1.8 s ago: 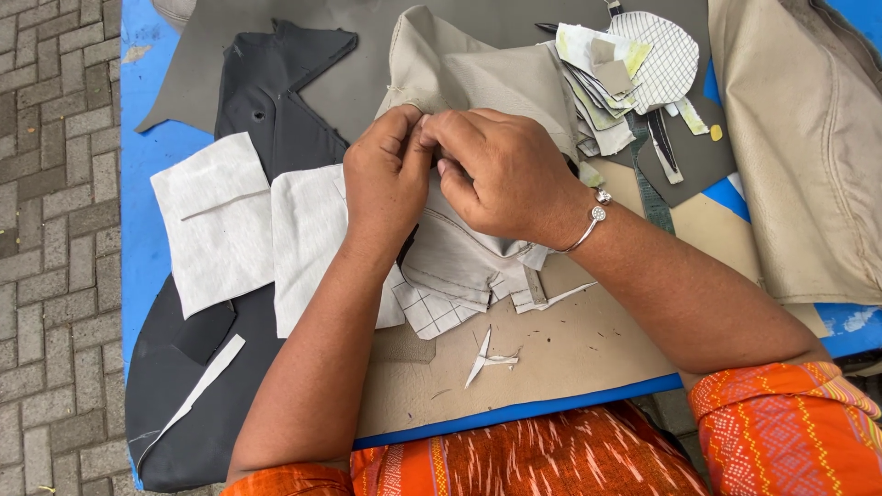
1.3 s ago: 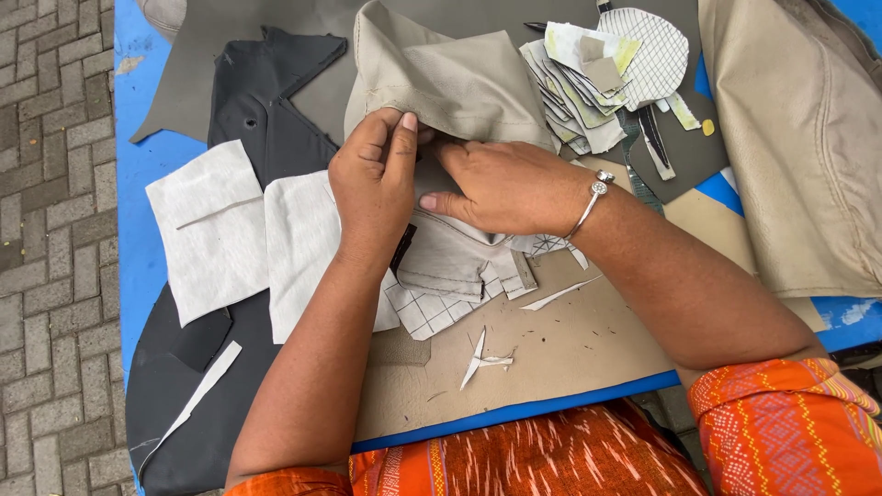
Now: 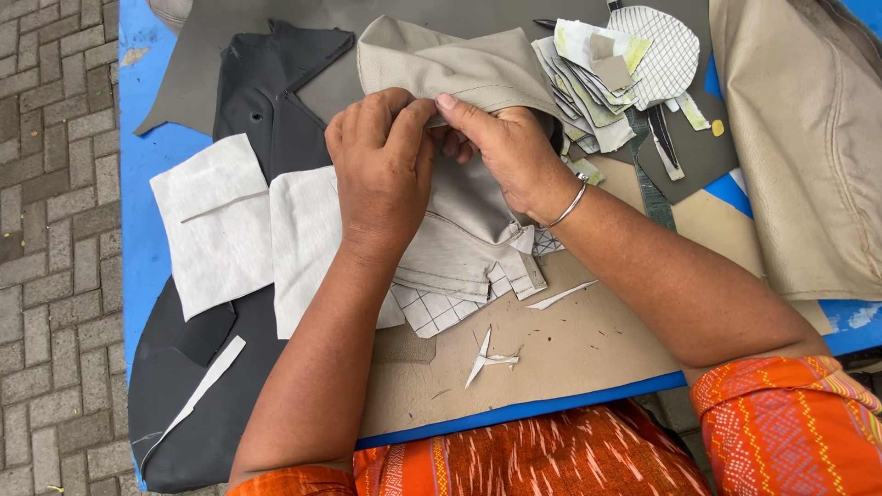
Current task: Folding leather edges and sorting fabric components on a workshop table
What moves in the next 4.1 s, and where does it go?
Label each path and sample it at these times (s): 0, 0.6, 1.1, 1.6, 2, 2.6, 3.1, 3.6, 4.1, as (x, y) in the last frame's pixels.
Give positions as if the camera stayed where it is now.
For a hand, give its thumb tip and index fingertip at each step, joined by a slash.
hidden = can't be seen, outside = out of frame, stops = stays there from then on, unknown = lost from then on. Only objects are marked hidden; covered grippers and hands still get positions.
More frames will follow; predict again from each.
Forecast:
left hand: (412, 125)/(427, 104) (424, 142)/(430, 101) (430, 135)/(431, 96) (440, 135)/(435, 107) (436, 131)/(435, 112) (433, 131)/(429, 117) (431, 134)/(422, 123) (429, 136)/(417, 131) (436, 135)/(435, 124)
right hand: (443, 100)/(441, 134) (446, 105)/(450, 139) (445, 106)/(459, 142) (444, 104)/(461, 137) (447, 107)/(453, 139) (443, 115)/(443, 140) (438, 131)/(439, 153) (429, 130)/(429, 154) (446, 109)/(448, 139)

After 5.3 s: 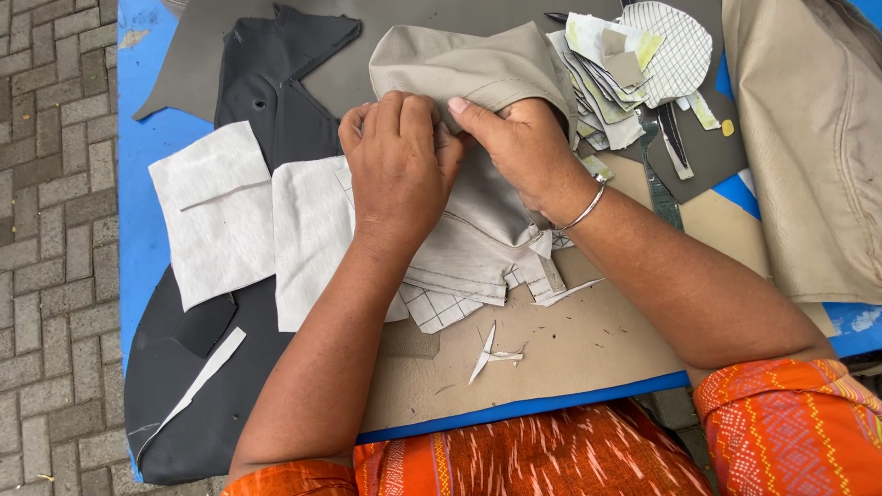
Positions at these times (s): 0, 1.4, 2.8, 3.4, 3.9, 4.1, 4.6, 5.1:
beige stitched leather cover: (466, 145) (486, 106) (407, 98) (420, 86) (403, 80) (404, 95) (424, 139) (426, 148)
left hand: (437, 124)/(427, 123) (473, 121)/(468, 165) (467, 123)/(456, 106) (453, 127)/(446, 143) (445, 130)/(455, 137) (438, 127)/(444, 131) (444, 107)/(444, 81) (430, 89)/(429, 78)
right hand: (454, 103)/(441, 87) (520, 33)/(508, 33) (481, 97)/(483, 86) (484, 111)/(488, 105) (478, 116)/(482, 97) (458, 145)/(473, 95) (499, 124)/(486, 121) (492, 121)/(479, 101)

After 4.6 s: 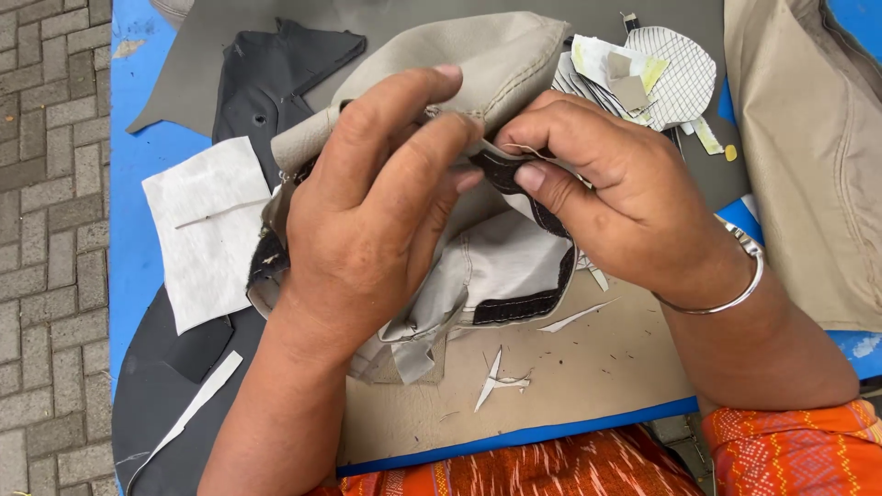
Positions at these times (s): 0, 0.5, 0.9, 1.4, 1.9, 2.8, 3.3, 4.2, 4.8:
left hand: (464, 149)/(465, 123) (447, 127)/(446, 116) (453, 137)/(458, 122) (435, 156)/(465, 137) (439, 169)/(453, 146) (447, 152)/(446, 148) (445, 154)/(434, 153) (437, 156)/(431, 156) (442, 163)/(432, 160)
right hand: (518, 164)/(503, 159) (505, 154)/(493, 135) (508, 148)/(491, 134) (510, 162)/(487, 148) (501, 165)/(482, 159) (478, 134)/(477, 131) (470, 147)/(468, 134) (477, 153)/(485, 110) (479, 152)/(487, 109)

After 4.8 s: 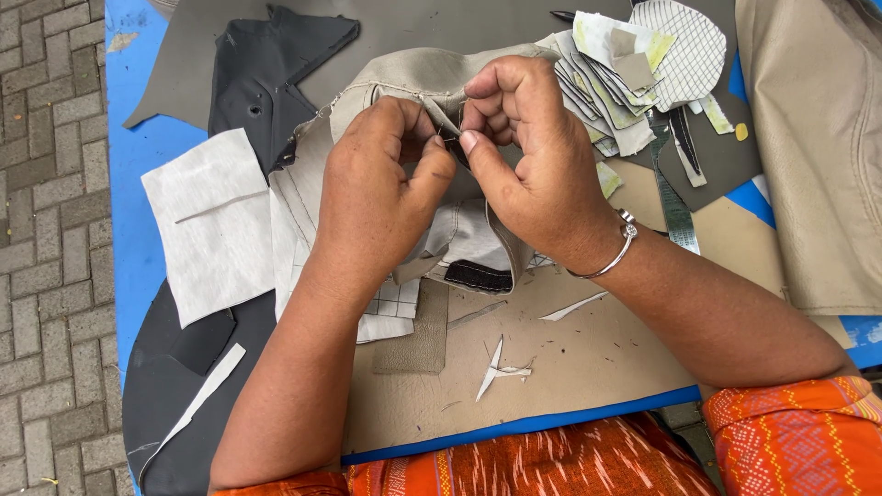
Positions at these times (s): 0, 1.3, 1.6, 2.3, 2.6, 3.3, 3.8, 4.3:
left hand: (436, 149)/(426, 147) (443, 120)/(438, 140) (443, 130)/(444, 136) (461, 146)/(462, 132) (466, 155)/(474, 137) (458, 143)/(463, 134) (465, 152)/(471, 139) (465, 155)/(466, 144)
right hand: (473, 137)/(479, 91) (476, 133)/(478, 91) (483, 127)/(490, 71) (482, 137)/(497, 67) (493, 135)/(504, 78) (485, 135)/(496, 72) (497, 136)/(502, 91) (503, 134)/(502, 84)

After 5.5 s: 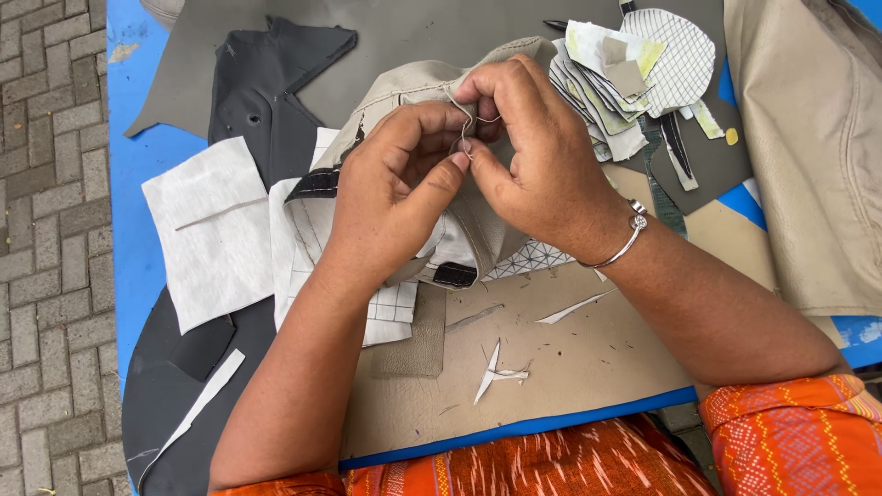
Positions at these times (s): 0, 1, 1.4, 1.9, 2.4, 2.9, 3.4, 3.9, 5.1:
beige stitched leather cover: (441, 165) (449, 166) (436, 174) (250, 37) (298, 70) stops
white fabric square with grid lines: (386, 306) (386, 306) (386, 306) (386, 306) (387, 256) (376, 274) (341, 271) (345, 259) (345, 259)
small gray leather strip with white-green backing: hidden hidden hidden (465, 125) (465, 125) (465, 125) (465, 125) (461, 115) (476, 173)
small black leather patch: hidden hidden hidden (426, 176) (437, 174) (427, 177) (407, 165) stops
left hand: (460, 160)/(465, 125) (461, 149)/(437, 85) (389, 109)/(383, 107) (216, 81)/(211, 78) (477, 196)/(427, 144) (479, 280)/(460, 201) (398, 248)/(371, 194) (468, 163)/(466, 138) (479, 204)/(438, 153)
right hand: (483, 146)/(465, 99) (487, 137)/(487, 129) (469, 149)/(457, 125) (546, 151)/(544, 138) (540, 157)/(520, 138) (537, 199)/(521, 165) (542, 196)/(521, 166) (544, 207)/(524, 166) (504, 171)/(502, 172)

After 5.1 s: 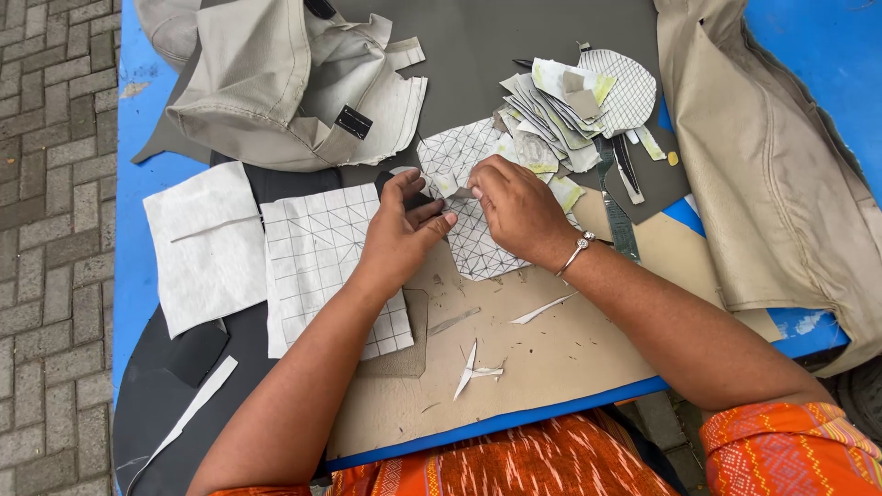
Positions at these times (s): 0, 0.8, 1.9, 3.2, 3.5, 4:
left hand: (455, 216)/(418, 173) (450, 209)/(438, 182) (461, 215)/(454, 211) (466, 230)/(465, 219) (441, 208)/(436, 206) (368, 164)/(372, 164)
right hand: (476, 188)/(475, 189) (466, 186)/(463, 183) (469, 184)/(467, 200) (487, 210)/(478, 223) (514, 176)/(500, 179) (510, 174)/(506, 169)

